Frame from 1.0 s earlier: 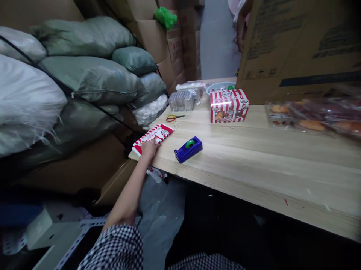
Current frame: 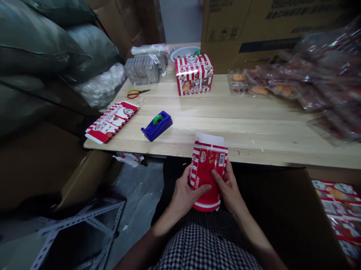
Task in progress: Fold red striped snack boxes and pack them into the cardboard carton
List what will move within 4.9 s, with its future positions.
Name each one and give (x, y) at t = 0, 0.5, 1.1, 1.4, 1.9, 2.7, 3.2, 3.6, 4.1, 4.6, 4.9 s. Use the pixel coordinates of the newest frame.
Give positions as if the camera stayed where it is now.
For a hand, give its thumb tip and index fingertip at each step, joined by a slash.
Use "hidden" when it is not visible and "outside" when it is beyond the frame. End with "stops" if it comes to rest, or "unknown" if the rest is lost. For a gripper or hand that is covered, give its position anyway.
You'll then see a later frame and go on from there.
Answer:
red striped snack box: (208, 173) (211, 177) (203, 186) (205, 186) (200, 187) (203, 189) (205, 188) (205, 189) (209, 193) stops
left hand: (210, 186)/(200, 165) (203, 184)/(205, 178) (188, 164)/(189, 157) (187, 162)/(190, 157) (185, 164)/(188, 163) (188, 162)/(188, 166) (193, 162)/(196, 157) (191, 164)/(195, 159) (198, 172)/(201, 172) (198, 165)/(202, 163) (199, 167)/(202, 164)
right hand: (214, 170)/(221, 154) (217, 171)/(222, 158) (208, 181)/(215, 162) (223, 173)/(224, 159) (216, 170)/(212, 161) (214, 162)/(214, 164) (216, 163)/(211, 154) (217, 163)/(216, 161) (221, 172)/(221, 175) (217, 166)/(211, 163) (217, 167)/(210, 163)

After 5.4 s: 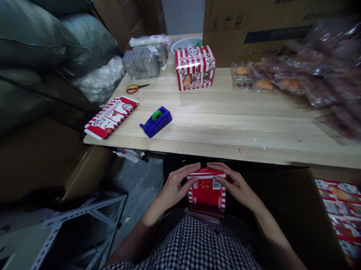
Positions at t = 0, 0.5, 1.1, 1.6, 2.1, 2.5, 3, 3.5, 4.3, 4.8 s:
red striped snack box: (206, 195) (205, 192) (207, 195) (205, 189) (202, 183) (201, 183) (204, 185) (196, 161) (187, 137) (187, 137)
clear plastic snack tray: (335, 128) (335, 128) (335, 128) (335, 128) (335, 128) (335, 128) (335, 128) (335, 128) (280, 133) (222, 148)
left hand: (197, 181)/(203, 168) (180, 163)/(184, 152) (147, 123)/(146, 125) (142, 134)/(142, 135) (193, 172)/(177, 153) (193, 172)/(180, 159) (195, 167)/(196, 155) unknown
right hand: (218, 176)/(210, 167) (213, 173)/(206, 170) (215, 176)/(209, 172) (217, 170)/(211, 165) (211, 184)/(201, 175) (208, 186)/(199, 178) (217, 166)/(212, 163) (285, 122)/(283, 116) (290, 139)/(286, 140) (224, 190)/(220, 177)

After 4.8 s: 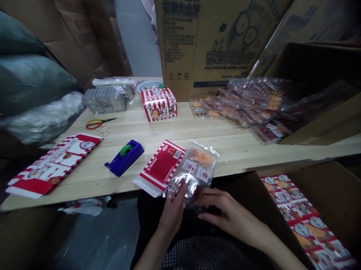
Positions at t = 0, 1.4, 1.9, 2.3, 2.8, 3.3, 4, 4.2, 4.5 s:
red striped snack box: (161, 167) (166, 169) (174, 182) (178, 182) (183, 181) (180, 180) (189, 170) (193, 167) (197, 154)
clear plastic snack tray: (193, 173) (109, 219) (123, 206) (130, 196) (151, 193) hidden hidden hidden hidden
left hand: (187, 185)/(185, 178) (90, 217)/(94, 208) (111, 195)/(109, 188) (120, 187)/(115, 183) (147, 187)/(136, 177) (156, 181)/(159, 173) (188, 161)/(177, 138) (189, 162)/(174, 137) (189, 159)/(176, 130)
right hand: (203, 215)/(197, 203) (175, 182)/(151, 166) (180, 201)/(159, 175) (180, 201)/(164, 173) (184, 200)/(169, 173) (176, 198)/(171, 166) (205, 154)/(206, 141) (208, 151)/(206, 141) (210, 146)/(211, 134)

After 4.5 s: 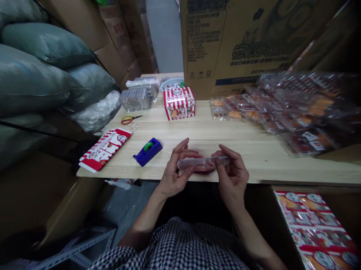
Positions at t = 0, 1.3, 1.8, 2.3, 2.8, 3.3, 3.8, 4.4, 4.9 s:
red striped snack box: (203, 165) (197, 159) (196, 163) (193, 213) (194, 210) (194, 210) (196, 209) (193, 211) (193, 214)
left hand: (195, 168)/(187, 141) (185, 150)/(189, 153) (186, 151)/(187, 154) (184, 184)/(187, 177) (184, 184)/(188, 179) (188, 179)/(194, 179) (192, 180)/(196, 179) (189, 182)/(192, 182) (186, 193)/(191, 185)
right hand: (217, 160)/(220, 148) (218, 148)/(207, 146) (210, 149)/(205, 148) (210, 189)/(206, 182) (206, 184)/(198, 181) (205, 182)/(199, 181) (203, 181)/(199, 180) (204, 183)/(200, 181) (206, 196)/(200, 186)

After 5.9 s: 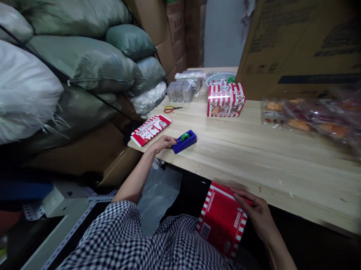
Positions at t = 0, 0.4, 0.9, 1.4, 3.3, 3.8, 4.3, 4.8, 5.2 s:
red striped snack box: (223, 219) (221, 216) (233, 178) (238, 174) hidden hidden hidden hidden hidden
red striped snack box: (151, 130) (151, 130) (151, 130) (151, 130) (151, 130) (150, 130) (186, 139) (237, 189) (237, 192)
left hand: (179, 143)/(177, 145) (173, 146)/(172, 148) (193, 157)/(194, 155) (238, 169)/(218, 145) (192, 138)/(192, 126) (161, 129)/(158, 126) (167, 130)/(171, 128) (239, 192)/(229, 164) (236, 189)/(234, 180)
right hand: (235, 196)/(231, 190) (232, 193)/(228, 187) (248, 184)/(246, 176) (241, 182)/(246, 168) unknown

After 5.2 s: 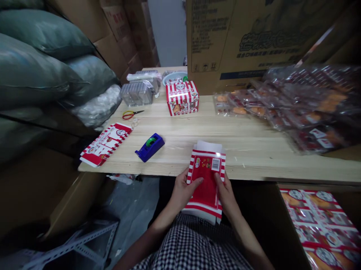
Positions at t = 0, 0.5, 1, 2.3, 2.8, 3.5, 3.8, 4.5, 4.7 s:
red striped snack box: (205, 181) (206, 188) (208, 193) (204, 202) (202, 201) (206, 203) stops
left hand: (203, 179)/(201, 171) (199, 179)/(200, 170) (202, 183)/(201, 175) (187, 173)/(190, 170) (191, 172)/(191, 175) (196, 173)/(196, 170) (198, 173)/(201, 167) stops
right hand: (217, 173)/(213, 166) (210, 181)/(212, 171) (223, 188)/(214, 174) (218, 180)/(214, 167) (212, 174)/(209, 173) (217, 175)/(211, 166) (217, 174)/(212, 168) (215, 177)/(212, 170) (215, 177)/(210, 170)

